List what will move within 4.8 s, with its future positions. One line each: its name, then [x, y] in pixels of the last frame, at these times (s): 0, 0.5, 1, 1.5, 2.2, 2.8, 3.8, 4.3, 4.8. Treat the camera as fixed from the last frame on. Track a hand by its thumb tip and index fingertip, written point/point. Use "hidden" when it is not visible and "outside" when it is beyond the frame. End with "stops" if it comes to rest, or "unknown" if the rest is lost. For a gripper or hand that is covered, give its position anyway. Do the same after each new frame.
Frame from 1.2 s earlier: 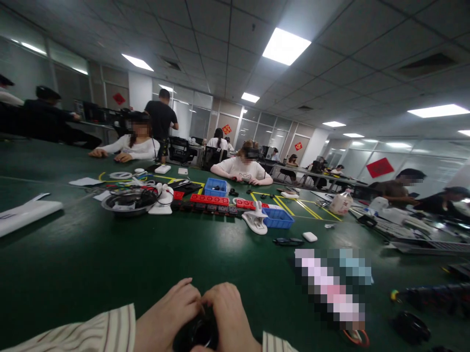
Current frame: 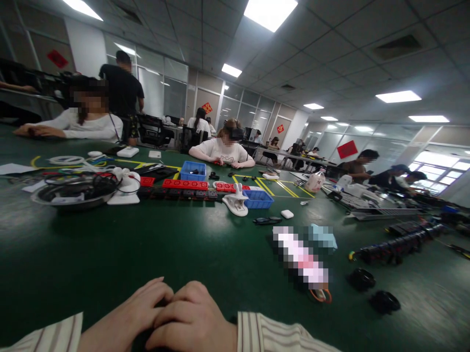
black round plastic cap: [143, 342] [158, 340] [139, 350] [161, 338] [162, 336] [139, 342] [153, 339] [159, 337] hidden
left hand: outside/[172, 342] outside/[174, 314] outside/[180, 328] outside/[172, 315] outside/[179, 302] outside/[176, 336] outside/[185, 319] outside/[175, 331] [175, 338]/[178, 312]
right hand: outside/[145, 345] outside/[152, 312] outside outside/[162, 314] outside/[155, 310] outside outside outside/[158, 322] unknown

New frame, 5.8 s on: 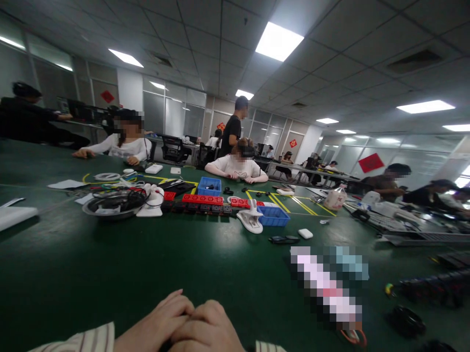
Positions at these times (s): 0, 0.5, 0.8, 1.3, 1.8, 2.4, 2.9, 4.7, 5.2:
black round plastic cap: hidden [187, 346] outside [171, 349] outside outside outside [205, 301] [204, 302]
left hand: outside/[199, 349] outside/[198, 344] outside/[207, 334] outside outside/[192, 341] outside/[202, 325] outside/[201, 350] unknown
right hand: outside outside/[186, 327] outside/[165, 349] outside/[172, 340] outside/[181, 332] outside/[173, 330] outside [201, 309]/[201, 283] [200, 310]/[200, 284]

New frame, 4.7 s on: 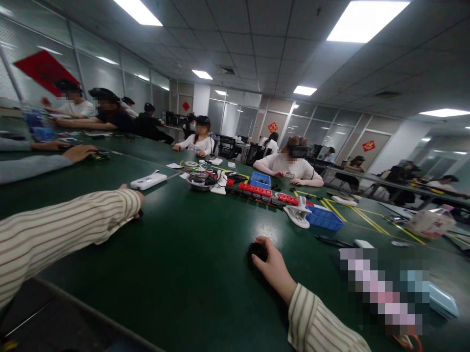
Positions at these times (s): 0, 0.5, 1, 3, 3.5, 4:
black round plastic cap: [258, 252] [257, 253] [258, 252] hidden [89, 194] [96, 204]
right hand: [255, 256]/[255, 241] [254, 256]/[255, 241] [253, 256]/[254, 242] [251, 250]/[251, 246] [253, 252]/[250, 250] unknown

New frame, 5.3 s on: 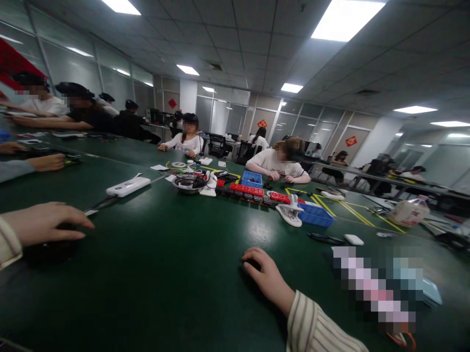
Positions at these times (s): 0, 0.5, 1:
right hand: [247, 263]/[243, 262] [247, 263]/[243, 262] [465, 260]/[449, 240]

